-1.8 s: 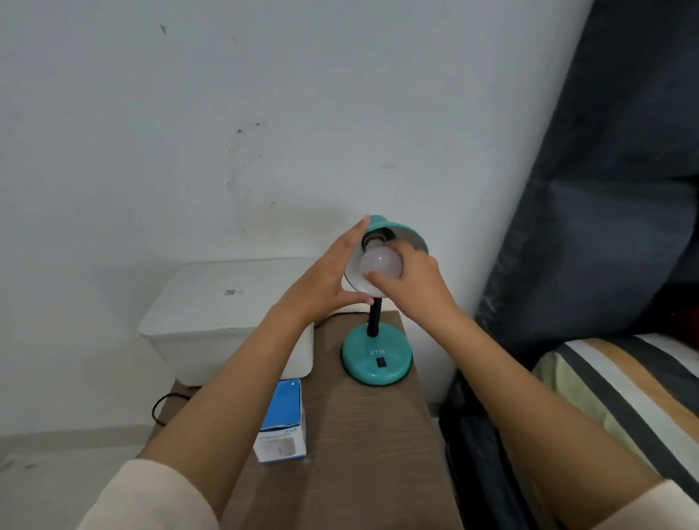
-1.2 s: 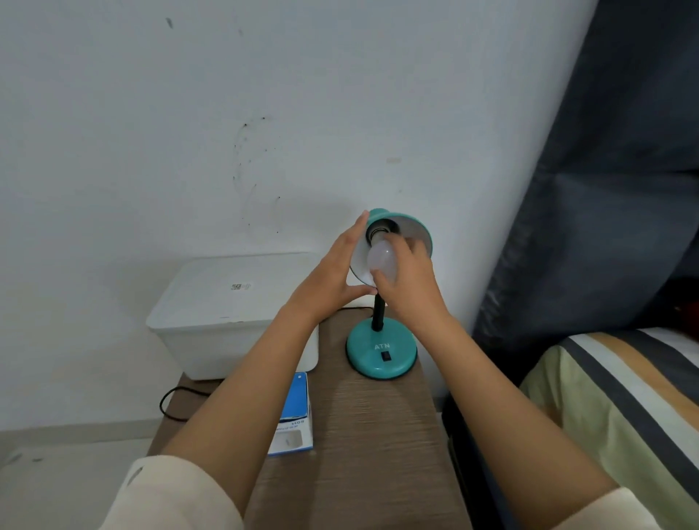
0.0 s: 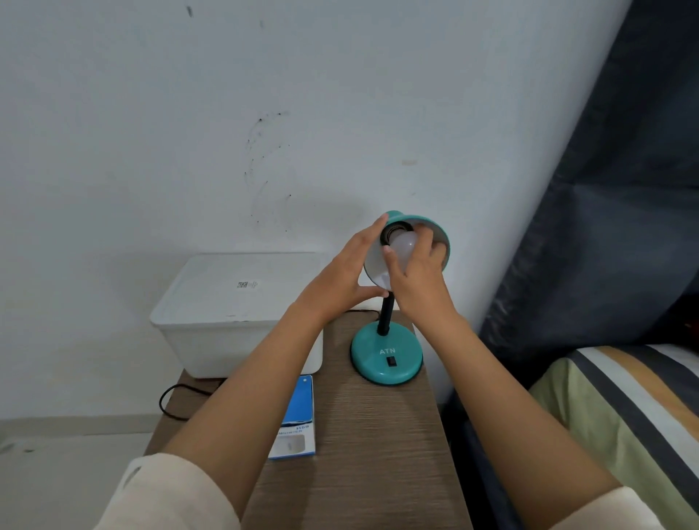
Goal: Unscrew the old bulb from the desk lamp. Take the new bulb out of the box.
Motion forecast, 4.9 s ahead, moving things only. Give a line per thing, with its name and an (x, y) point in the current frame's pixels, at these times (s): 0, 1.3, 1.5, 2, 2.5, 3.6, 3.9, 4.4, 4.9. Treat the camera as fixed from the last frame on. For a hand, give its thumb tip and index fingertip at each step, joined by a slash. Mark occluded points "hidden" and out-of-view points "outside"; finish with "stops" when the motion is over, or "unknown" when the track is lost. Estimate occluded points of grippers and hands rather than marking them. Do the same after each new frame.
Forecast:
white light bulb: (402, 248) (401, 256) (401, 253) (392, 255) (396, 255) (405, 278) (398, 373) (369, 457) (356, 474)
left hand: (392, 288)/(383, 216) (399, 292)/(388, 219) (392, 291)/(382, 218) (386, 287)/(376, 217) (386, 290)/(376, 218) (376, 291)/(367, 227) (322, 380)/(298, 334) (310, 432)/(273, 379) (304, 432)/(267, 373)
right hand: (385, 245)/(412, 221) (391, 267)/(397, 228) (399, 269)/(400, 224) (385, 287)/(382, 246) (397, 275)/(393, 230) (390, 286)/(409, 249) (380, 369)/(403, 332) (356, 455)/(376, 422) (331, 412)/(341, 374)

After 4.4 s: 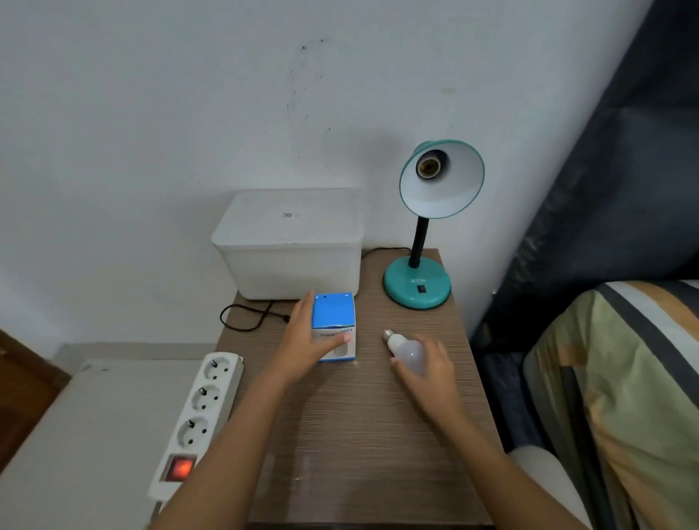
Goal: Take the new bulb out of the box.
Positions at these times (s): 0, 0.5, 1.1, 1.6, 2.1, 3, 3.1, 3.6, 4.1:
white light bulb: hidden hidden hidden hidden (337, 329) (332, 325) (332, 325) (342, 321) (390, 366)
blue and white bulb box: (334, 326) (335, 327) (337, 331) (334, 331) (339, 338) (338, 342) (339, 342) (341, 343) (335, 345)
left hand: (354, 335)/(319, 295) (348, 336)/(313, 291) (341, 341)/(314, 296) (341, 344)/(314, 296) (345, 350)/(316, 292) (344, 351)/(312, 292) (344, 352)/(312, 292) (350, 356)/(315, 297) (344, 363)/(312, 299)
right hand: (392, 358)/(409, 334) (371, 319)/(380, 291) (340, 328)/(333, 306) (337, 329)/(345, 320) (343, 266)/(340, 268) (323, 337)/(320, 323) (324, 336)/(330, 325) (332, 337)/(336, 306) (380, 380)/(395, 353)

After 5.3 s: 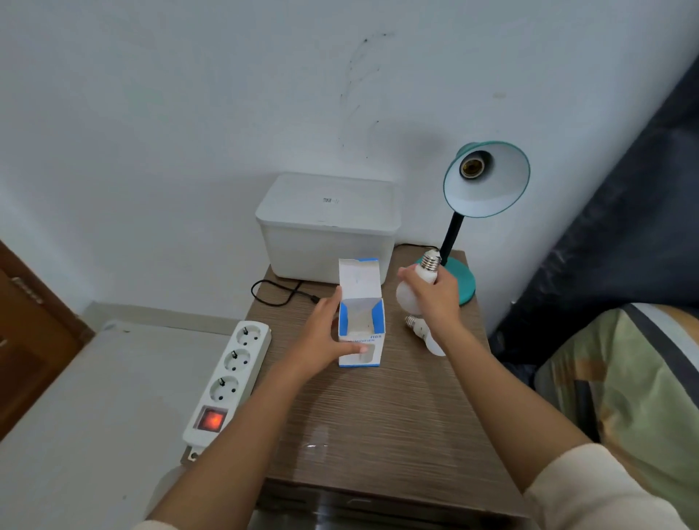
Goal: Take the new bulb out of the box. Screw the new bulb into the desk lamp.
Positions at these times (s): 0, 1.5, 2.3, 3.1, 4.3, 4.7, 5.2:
white light bulb: (416, 285) (395, 316) (441, 305) (478, 193) (485, 183) (482, 181) (490, 178)
left hand: (369, 346)/(344, 283) (361, 340)/(353, 302) (369, 316)/(359, 281) (470, 207)/(473, 133) (468, 209)/(472, 136) stops
right hand: (401, 268)/(407, 271) (371, 324)/(377, 310) (423, 314)/(435, 299) (470, 185)/(486, 181) (477, 200)/(493, 160) (470, 180)/(500, 161) (487, 166)/(507, 164)

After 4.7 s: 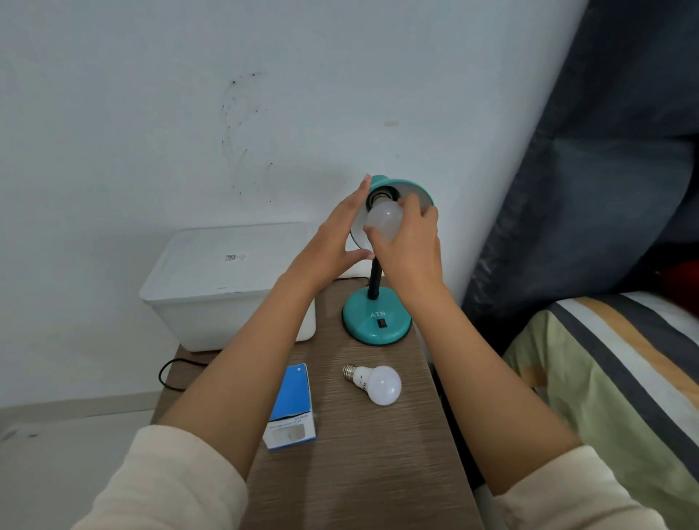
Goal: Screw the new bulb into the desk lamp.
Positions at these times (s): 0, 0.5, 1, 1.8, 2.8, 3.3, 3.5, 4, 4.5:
right hand: (372, 223)/(399, 197) (385, 206)/(407, 199) (369, 214)/(397, 188) (373, 209)/(403, 196) (372, 218)/(393, 195) (371, 227)/(399, 197) (373, 237)/(391, 195) (376, 217)/(400, 198) (377, 213)/(410, 188)

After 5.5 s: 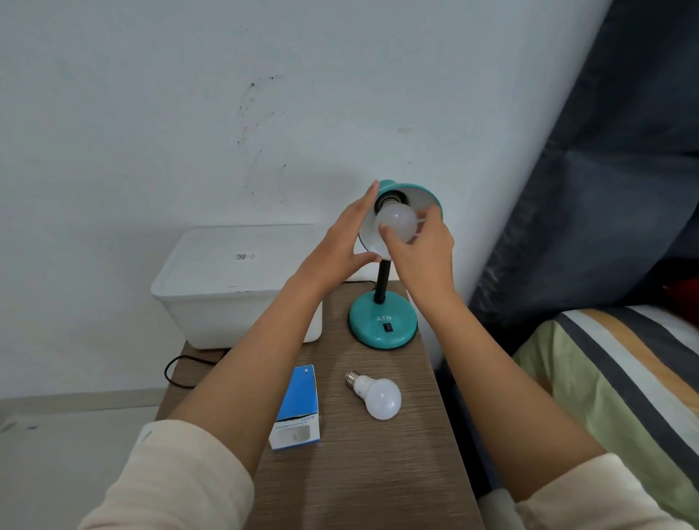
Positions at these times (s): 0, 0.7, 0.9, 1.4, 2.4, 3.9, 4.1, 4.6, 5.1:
right hand: (383, 223)/(413, 206) (378, 231)/(403, 207) (396, 205)/(407, 219) (386, 216)/(416, 213) (371, 234)/(405, 203) (377, 233)/(402, 203) (377, 233)/(406, 196) (383, 237)/(404, 202) (385, 234)/(408, 205)

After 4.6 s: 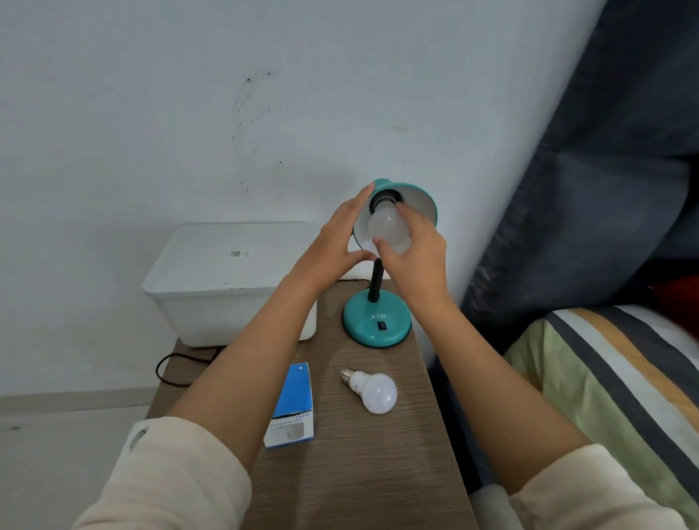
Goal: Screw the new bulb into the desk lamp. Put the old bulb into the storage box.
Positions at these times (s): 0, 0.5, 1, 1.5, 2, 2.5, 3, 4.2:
white storage box lid: (234, 257) (234, 257) (234, 257) (234, 257) (234, 250) (222, 281) outside outside
left hand: (380, 254)/(370, 185) (381, 254)/(371, 184) (354, 251)/(350, 197) (215, 269)/(189, 263) (186, 260)/(175, 253) (144, 298)/(124, 279) outside outside
right hand: (379, 235)/(400, 200) (380, 232)/(404, 203) (380, 248)/(387, 220) (301, 273)/(315, 285) (295, 246)/(304, 237) (309, 283)/(321, 261) outside/(415, 485) outside/(400, 496)

